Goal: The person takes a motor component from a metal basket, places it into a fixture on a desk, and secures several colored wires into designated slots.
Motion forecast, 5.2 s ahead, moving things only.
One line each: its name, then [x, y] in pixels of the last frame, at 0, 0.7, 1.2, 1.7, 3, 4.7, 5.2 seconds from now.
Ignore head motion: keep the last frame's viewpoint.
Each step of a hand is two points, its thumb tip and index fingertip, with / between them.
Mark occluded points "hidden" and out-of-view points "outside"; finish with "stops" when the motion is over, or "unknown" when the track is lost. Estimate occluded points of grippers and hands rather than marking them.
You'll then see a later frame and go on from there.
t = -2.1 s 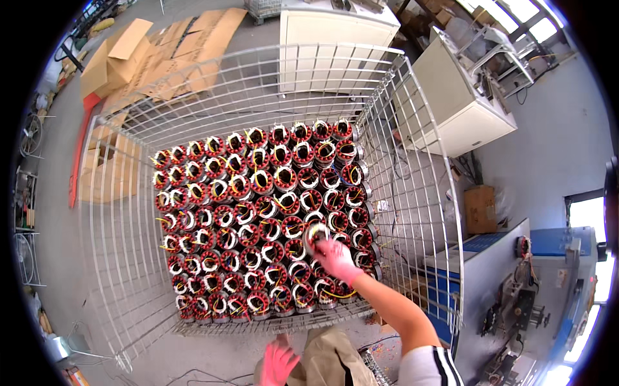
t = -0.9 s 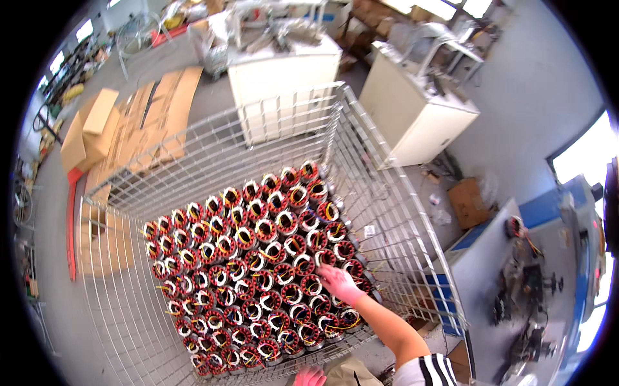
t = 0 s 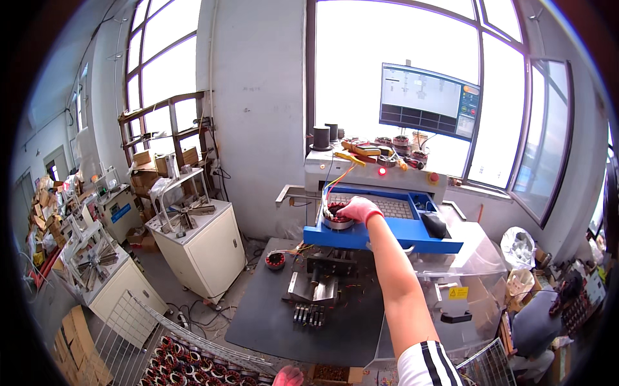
red ring motor stator with colored wires: [338, 216] [288, 315] [305, 282] [304, 270] [310, 277] stops
left hand: [280, 376]/[289, 366] [256, 294]/[249, 291] [287, 327]/[287, 321] [298, 314]/[296, 308] [306, 345]/[303, 328] [298, 344]/[300, 329] [293, 338]/[292, 325]
right hand: [337, 213]/[350, 213] [289, 322]/[299, 310] [310, 292]/[316, 281] [309, 286]/[312, 283] [306, 304]/[309, 304] [301, 305]/[304, 304] [287, 283]/[284, 293]

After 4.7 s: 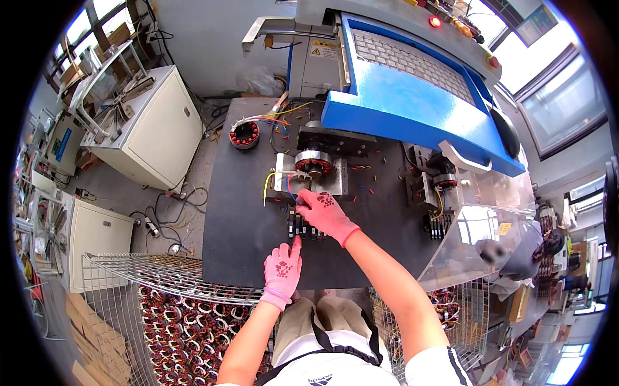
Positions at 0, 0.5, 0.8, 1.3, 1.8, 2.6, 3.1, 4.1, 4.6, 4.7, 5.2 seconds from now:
red ring motor stator with colored wires: [445, 180] [445, 180] [445, 180] [445, 180] [445, 180] [445, 180] [445, 180] [445, 180] [443, 180] [437, 181] [424, 320]
clear sliding safety cover with black handle: [482, 236] [482, 236] [482, 236] [482, 236] [482, 236] [465, 225] [485, 243] stops
left hand: [298, 258]/[298, 237] [294, 257]/[290, 240] [293, 257]/[287, 237] [298, 257]/[292, 236] [295, 256]/[288, 232] [284, 244]/[279, 236] [376, 317]/[369, 306] [434, 258]/[430, 235] [433, 254]/[431, 233] [434, 254]/[432, 233] [406, 318]/[424, 298]
right hand: [299, 208]/[302, 204] [278, 184]/[274, 199] [280, 195]/[286, 199] [301, 211]/[303, 211] [296, 211]/[299, 208] [514, 258]/[520, 262] [449, 274]/[444, 272] [435, 233]/[448, 210] [442, 183]/[447, 164] [438, 187]/[439, 168] [435, 282]/[417, 282]

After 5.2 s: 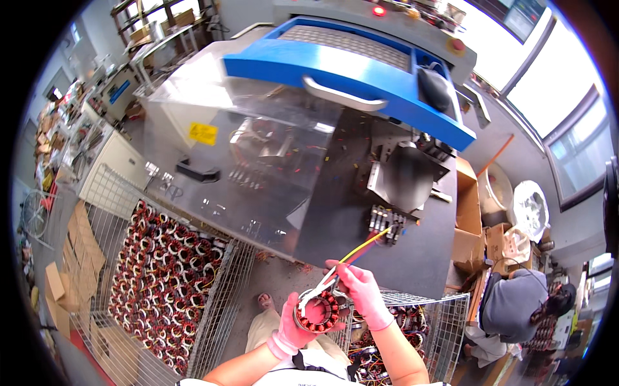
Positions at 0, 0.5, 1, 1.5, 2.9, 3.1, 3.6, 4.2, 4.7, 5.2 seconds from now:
red ring motor stator with colored wires: [317, 311] [197, 337] [171, 324] [165, 235] [162, 232] [165, 234] [165, 233] [165, 230] [158, 233] [158, 234]
left hand: [290, 290]/[333, 290] [178, 328]/[205, 317] [158, 324]/[167, 312] [196, 337]/[201, 329] [191, 316]/[202, 312] [192, 315]/[203, 311] [194, 312]/[204, 309] [196, 323]/[207, 314] [195, 310]/[207, 306] [194, 311]/[208, 308]
right hand: [340, 267]/[328, 265] [187, 320]/[185, 314] [175, 336]/[179, 328] [166, 242]/[166, 238] [161, 241]/[161, 236] [165, 239]/[164, 237] [166, 240]/[161, 237] [163, 234]/[161, 233] [157, 236]/[153, 229] [173, 226]/[171, 224]

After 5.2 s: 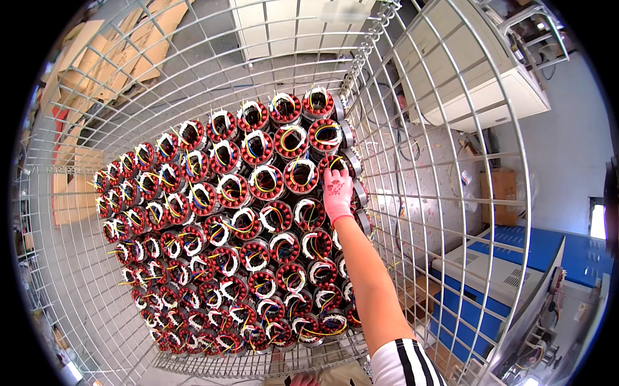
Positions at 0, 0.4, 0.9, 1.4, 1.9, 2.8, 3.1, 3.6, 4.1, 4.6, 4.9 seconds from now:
left hand: [292, 384]/[302, 373] outside/[301, 375] outside outside outside outside outside outside outside outside outside
right hand: [328, 180]/[328, 173] [321, 191]/[328, 172] [341, 369]/[346, 358] outside outside outside outside outside outside outside outside

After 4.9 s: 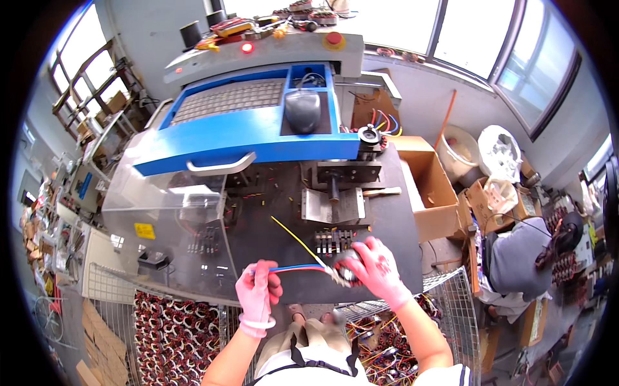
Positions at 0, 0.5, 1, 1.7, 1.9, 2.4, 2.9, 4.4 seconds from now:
red ring motor stator with colored wires: [350, 268] [335, 195] stops
left hand: [262, 262]/[272, 267] [303, 247]/[304, 242] [320, 248]/[325, 252] [324, 279]/[331, 258] [332, 272]/[334, 252] [302, 229]/[319, 227] [329, 279]/[328, 259] [296, 227]/[296, 221]
right hand: [348, 265]/[353, 251] [330, 199]/[334, 181] [313, 228]/[315, 234] [330, 227]/[333, 225] [333, 230]/[335, 228] [312, 214]/[308, 219] [332, 227]/[334, 226] [316, 207]/[305, 224]

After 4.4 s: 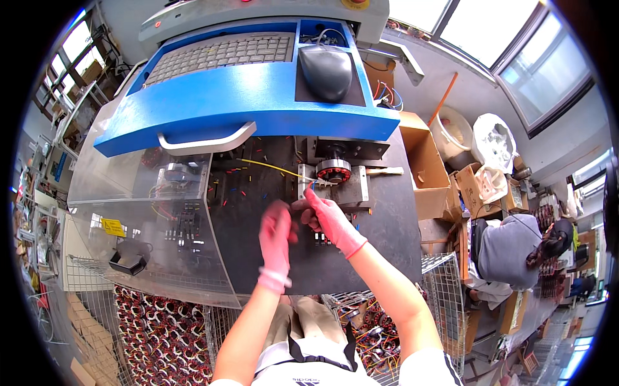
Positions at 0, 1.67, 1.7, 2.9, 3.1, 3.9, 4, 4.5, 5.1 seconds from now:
red ring motor stator with colored wires: [172, 175] [172, 175] [172, 175] [172, 175] [172, 175] [179, 174] [179, 176] [187, 337] outside
clear sliding safety cover with black handle: [145, 232] [145, 232] [145, 232] [344, 219] [350, 225] [343, 241] stops
left hand: [286, 212]/[285, 205] [310, 277]/[309, 258] [308, 282]/[308, 264] [183, 274]/[174, 260] [184, 261]/[175, 244] [195, 256]/[186, 237] [193, 256]/[186, 237] [170, 329]/[196, 311] [180, 383]/[184, 366]
right hand: [309, 189]/[295, 207] [315, 220]/[318, 212] [314, 221]/[318, 212] [442, 272]/[435, 271] [468, 271]/[470, 260] [182, 175]/[179, 158] [183, 181]/[182, 165] [167, 301]/[168, 292] [159, 372]/[155, 366]

